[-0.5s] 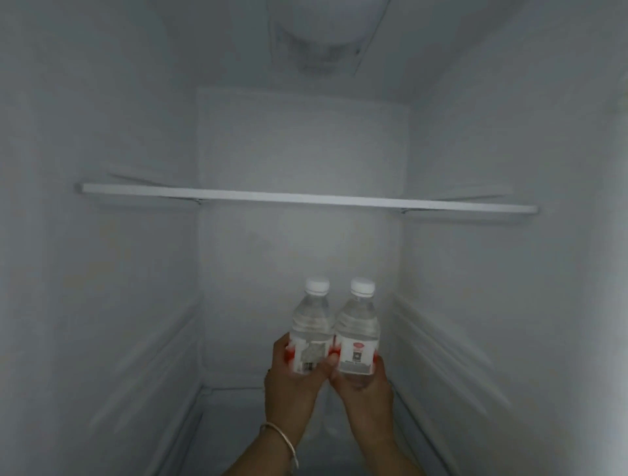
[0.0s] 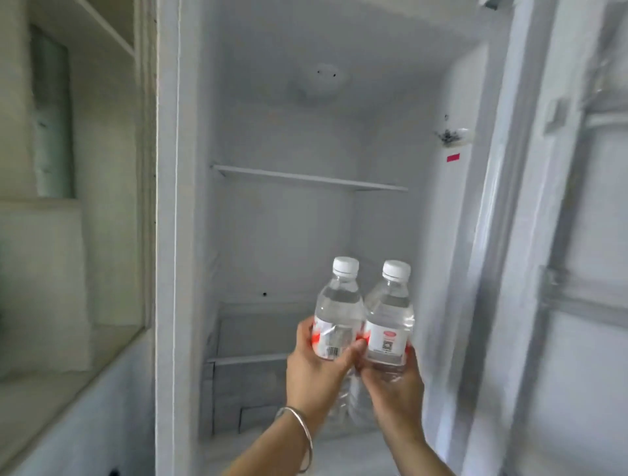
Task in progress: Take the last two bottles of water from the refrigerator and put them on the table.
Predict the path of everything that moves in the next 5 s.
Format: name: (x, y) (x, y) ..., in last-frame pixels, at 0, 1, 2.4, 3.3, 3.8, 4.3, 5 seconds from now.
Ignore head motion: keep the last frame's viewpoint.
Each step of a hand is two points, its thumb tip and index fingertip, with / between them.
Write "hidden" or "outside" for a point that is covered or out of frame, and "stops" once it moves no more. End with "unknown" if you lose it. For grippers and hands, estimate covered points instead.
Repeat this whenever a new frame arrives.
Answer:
clear water bottle with white cap and red-white label: (337, 336) hidden outside (627, 450) (559, 437) (547, 436) (556, 433)
clear water bottle with white cap and red-white label: (387, 339) hidden outside outside (575, 437) (572, 428) (575, 431)

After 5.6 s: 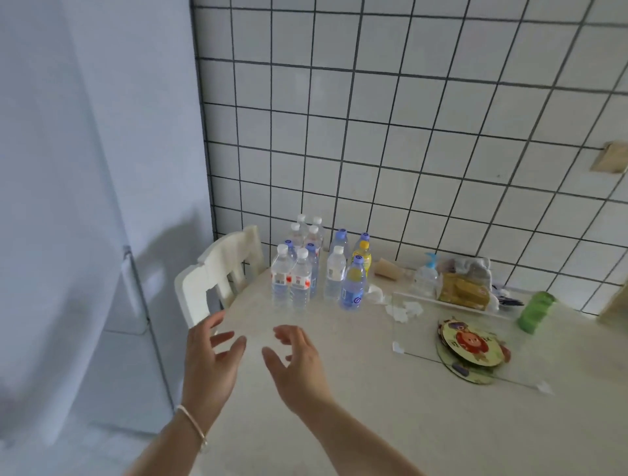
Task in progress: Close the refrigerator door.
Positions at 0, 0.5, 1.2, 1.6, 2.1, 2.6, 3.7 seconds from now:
white refrigerator door: (49, 226) (49, 226) outside outside outside outside (34, 99)
left hand: (238, 337)/(222, 313) (128, 379)/(100, 347) outside outside outside outside outside
right hand: (261, 348)/(270, 328) (160, 363)/(162, 343) outside outside outside outside outside

